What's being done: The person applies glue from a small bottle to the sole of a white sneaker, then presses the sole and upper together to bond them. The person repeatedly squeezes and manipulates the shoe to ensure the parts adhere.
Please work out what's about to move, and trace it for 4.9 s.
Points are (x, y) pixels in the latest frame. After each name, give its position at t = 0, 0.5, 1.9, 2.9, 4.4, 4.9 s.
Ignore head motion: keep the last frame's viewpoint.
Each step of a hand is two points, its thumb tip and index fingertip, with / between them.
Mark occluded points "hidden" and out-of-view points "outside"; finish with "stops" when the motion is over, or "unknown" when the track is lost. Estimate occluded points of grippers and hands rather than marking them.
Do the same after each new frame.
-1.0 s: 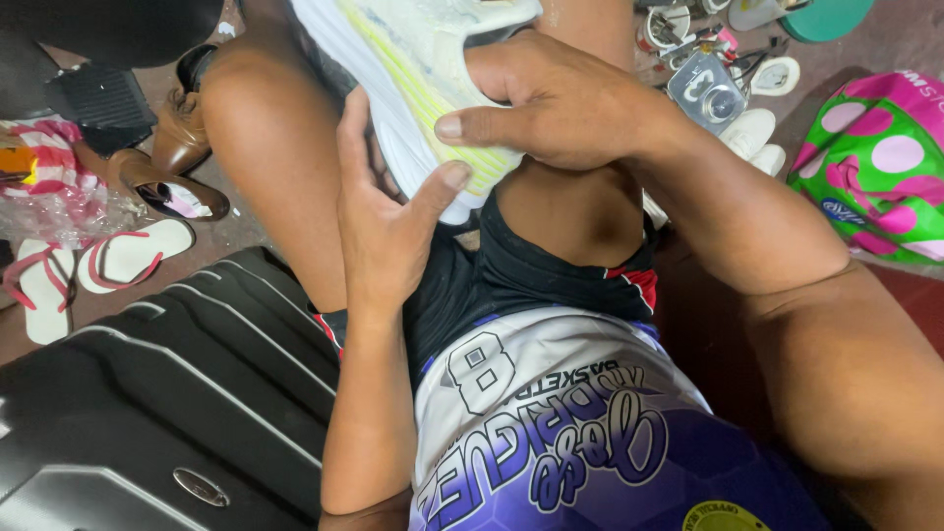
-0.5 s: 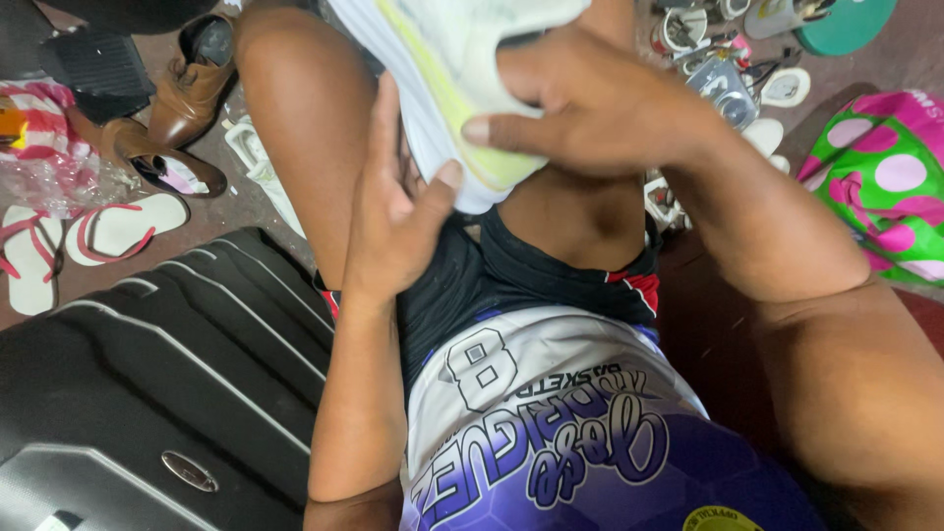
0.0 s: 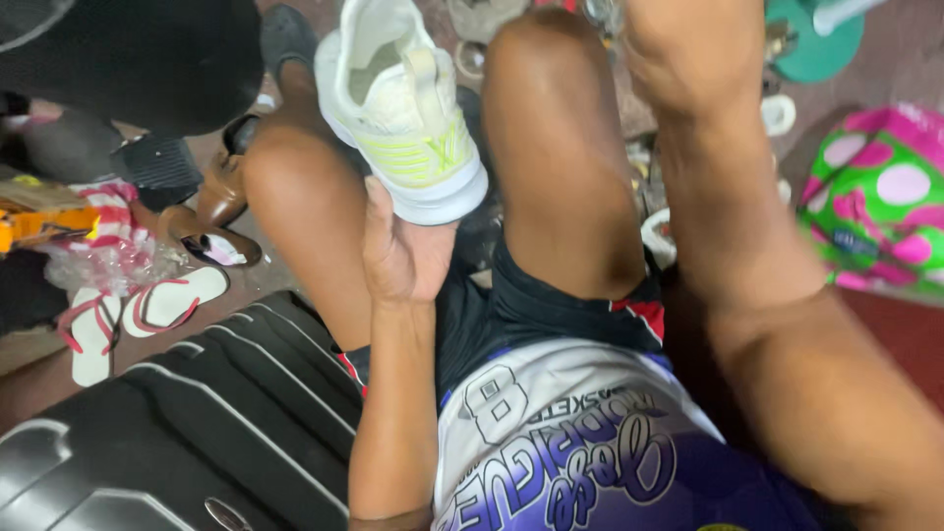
white sneaker with neon yellow stripes: (398, 111) (413, 80) (438, 212) (413, 230) (359, 208) (304, 150)
left hand: (373, 190)/(404, 134) (427, 170)/(437, 139) (464, 222)/(454, 206) (413, 230)/(415, 210) (329, 156)/(325, 158) (195, 120)/(207, 92)
right hand: (484, 108)/(488, 14) (448, 197)/(486, 82) (460, 153)/(424, 120) (417, 164)/(397, 119) (425, 186)/(393, 129) (448, 233)/(433, 143)

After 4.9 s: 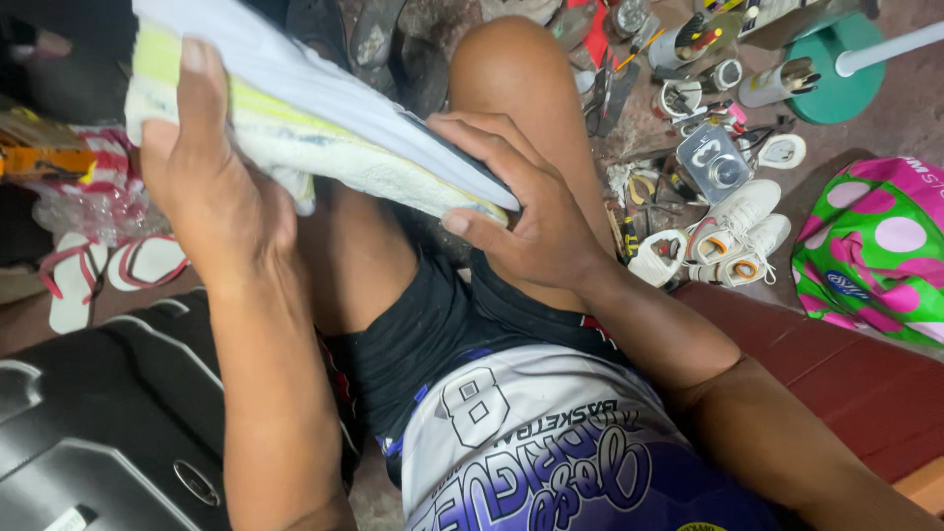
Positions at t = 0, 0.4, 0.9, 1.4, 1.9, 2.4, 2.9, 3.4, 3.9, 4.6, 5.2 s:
white sneaker with neon yellow stripes: (310, 118) (367, 192) (386, 166) (388, 152) (522, 198) (516, 236) (493, 228) (493, 230) (474, 242) (456, 257) (440, 270)
left hand: (198, 72)/(214, 44) (318, 293)/(284, 295) (452, 160)/(432, 106) (455, 146)/(436, 81) (469, 185)/(457, 142) (474, 209)/(451, 181) (449, 195)/(445, 178) (461, 209)/(442, 157) (418, 198)/(416, 168) (418, 209)/(399, 174) (394, 216)/(382, 190)
right hand: (449, 223)/(445, 127) (493, 188)/(465, 122) (488, 177)/(464, 111) (489, 167)/(501, 101) (501, 164)/(517, 57) (470, 175)/(468, 122) (440, 187)/(464, 111) (449, 176)/(458, 102) (463, 162)/(433, 142) (436, 192)/(427, 157) (406, 214)/(398, 177)

